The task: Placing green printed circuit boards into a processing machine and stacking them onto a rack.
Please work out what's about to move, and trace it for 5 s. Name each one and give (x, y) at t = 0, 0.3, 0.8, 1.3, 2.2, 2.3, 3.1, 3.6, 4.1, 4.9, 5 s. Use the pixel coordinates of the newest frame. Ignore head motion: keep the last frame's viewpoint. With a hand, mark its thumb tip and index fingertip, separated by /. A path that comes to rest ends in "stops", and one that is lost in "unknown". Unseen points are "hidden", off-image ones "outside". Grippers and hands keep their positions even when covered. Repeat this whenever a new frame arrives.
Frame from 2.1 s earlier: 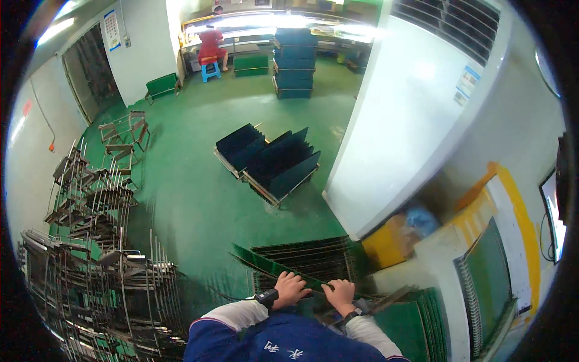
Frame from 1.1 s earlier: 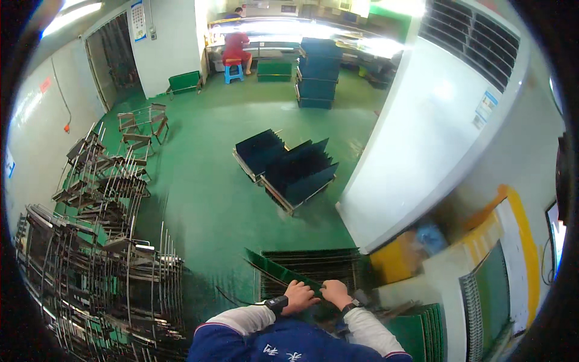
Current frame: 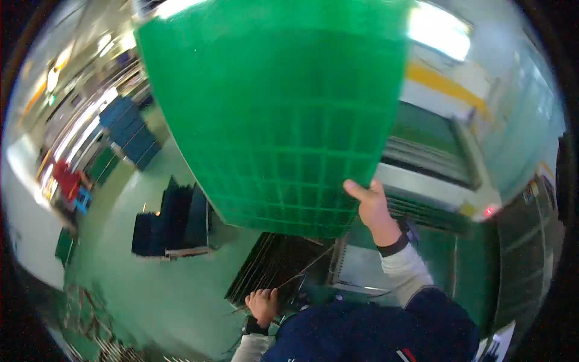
green circuit board: (280, 113) (419, 148) (449, 190) (443, 186) (440, 175) (439, 174) (429, 170) (426, 166) (425, 162) (424, 158) (415, 150)
right hand: (348, 185)/(346, 175) (435, 205)/(435, 187) (439, 230)/(438, 226) (427, 218)/(427, 219) (425, 206)/(424, 207) (425, 204)/(424, 205) (428, 196)/(425, 198) (427, 189)/(425, 191) (427, 186)/(425, 189) (424, 183)/(420, 191) (420, 184)/(415, 190)

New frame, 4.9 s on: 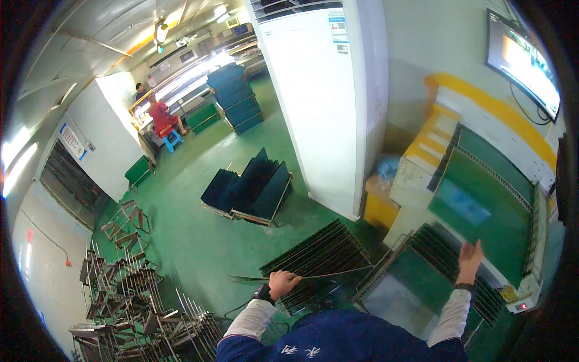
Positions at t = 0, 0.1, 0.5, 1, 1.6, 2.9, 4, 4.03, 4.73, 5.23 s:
green circuit board: (483, 211) (474, 191) stops
bunch of green circuit boards: (306, 278) (305, 278) (307, 278) (302, 281) (301, 279) (290, 278) stops
left hand: (300, 279)/(295, 278) (299, 279)/(296, 278) (301, 279)/(297, 274) (303, 280)/(297, 273) (303, 282)/(299, 274) (305, 279)/(299, 267) (305, 278)/(300, 269) (306, 279)/(302, 272) (311, 283)/(306, 284) (308, 286)/(303, 286)
right hand: (480, 239)/(474, 246) (476, 239)/(469, 244) (431, 239)/(424, 241) (319, 274)/(327, 272) (310, 280)/(319, 278) (310, 274)/(316, 273) stops

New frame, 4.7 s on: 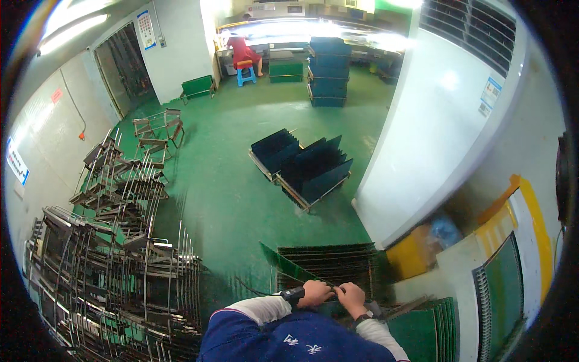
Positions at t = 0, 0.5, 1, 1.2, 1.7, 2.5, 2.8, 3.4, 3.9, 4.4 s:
green circuit board: hidden hidden (307, 273) (303, 270) (314, 264) (503, 272) (482, 317) (469, 337) (470, 335) (473, 334)
bunch of green circuit boards: (312, 281) (316, 281) (307, 282) (304, 283) (306, 284) (337, 297) (337, 296) (339, 293) (334, 290) (334, 292)
left hand: (333, 295)/(325, 293) (331, 297)/(323, 294) (321, 297)/(319, 294) (321, 296)/(318, 294) (317, 298)/(318, 295) (320, 290)/(318, 286) (314, 282)/(312, 278) (311, 282)/(313, 274) (305, 275)/(307, 267) (307, 277)/(311, 270)
right hand: (336, 289)/(341, 290) (335, 289)/(339, 290) (328, 286)/(330, 284) (327, 284)/(329, 284) (338, 277)/(340, 276) (487, 335)/(495, 322) outside/(463, 361) (448, 361)/(448, 360) (452, 353)/(449, 354) (455, 347)/(454, 346)

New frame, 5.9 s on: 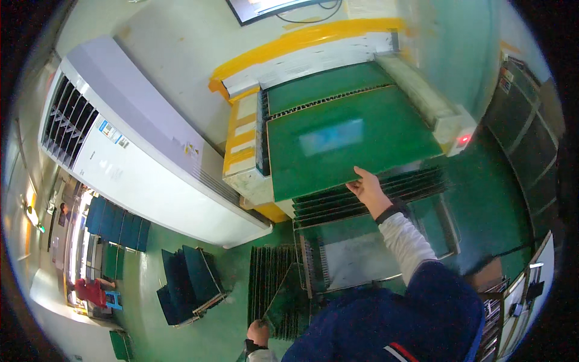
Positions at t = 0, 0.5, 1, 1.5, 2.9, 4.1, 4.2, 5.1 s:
green circuit board: (348, 142) (326, 123) stops
bunch of green circuit boards: (285, 300) (285, 304) (278, 310) (275, 309) (272, 308) (257, 321) stops
left hand: (265, 325)/(261, 323) (269, 324)/(264, 321) (270, 323)/(269, 323) (268, 320)/(268, 319) (273, 315)/(272, 314) (246, 328)/(246, 332) (248, 328)/(249, 332) (252, 324)/(262, 325)
right hand: (356, 167)/(355, 170) (352, 170)/(349, 173) (271, 192)/(269, 194) (162, 199)/(165, 199) (167, 208)/(169, 207) (259, 314)/(268, 308) stops

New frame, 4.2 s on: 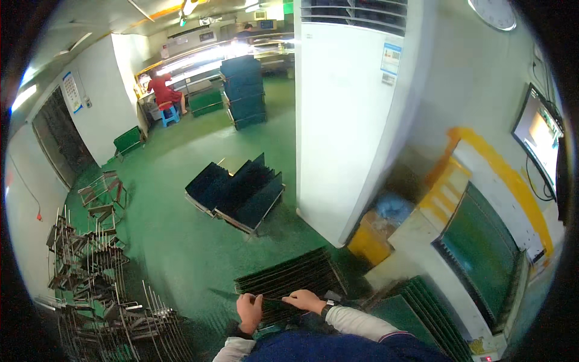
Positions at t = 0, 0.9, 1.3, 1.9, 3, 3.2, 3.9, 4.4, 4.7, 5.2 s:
green circuit board: hidden hidden hidden hidden (274, 305) (274, 302) (265, 281) (433, 178) (482, 246) (463, 301)
bunch of green circuit boards: (274, 301) (275, 300) (276, 300) (276, 300) (274, 312) (275, 313) (283, 314) (293, 312) (290, 313) (288, 303)
left hand: (262, 297)/(257, 298) (266, 295)/(267, 303) (266, 294)/(268, 301) (270, 298)/(268, 303) (270, 313)/(270, 313) (267, 309)/(273, 311) (274, 307)/(280, 303) (268, 306)/(271, 309) (264, 309)/(261, 309) (251, 292)/(256, 294)
right hand: (285, 299)/(292, 301) (285, 298)/(293, 300) (286, 296)/(293, 299) (285, 298)/(292, 300) (281, 308)/(286, 306) (283, 308)/(286, 305) (294, 285)/(298, 284) (453, 265)/(455, 253) (477, 317)/(486, 302) (447, 338)/(448, 337)

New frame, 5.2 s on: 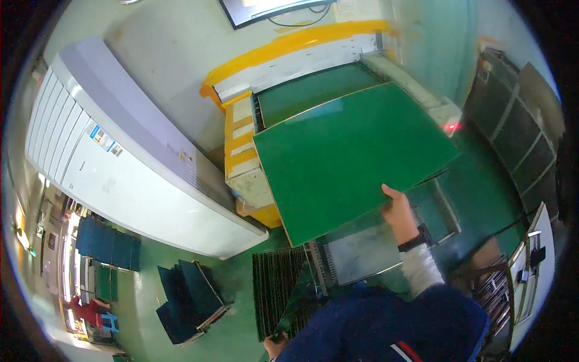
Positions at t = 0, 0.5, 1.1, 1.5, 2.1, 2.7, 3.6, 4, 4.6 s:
green circuit board: (351, 158) (351, 151) (339, 142) (331, 144) (326, 139) (327, 137) (327, 132) (321, 126) (321, 126)
right hand: (384, 188)/(384, 186) (376, 174)/(378, 174) (367, 164)/(366, 164) (368, 156)/(366, 160) (364, 154)/(363, 154) (362, 149)/(362, 151) (360, 145)/(361, 151) (356, 148)/(354, 150) (354, 150)/(350, 153)

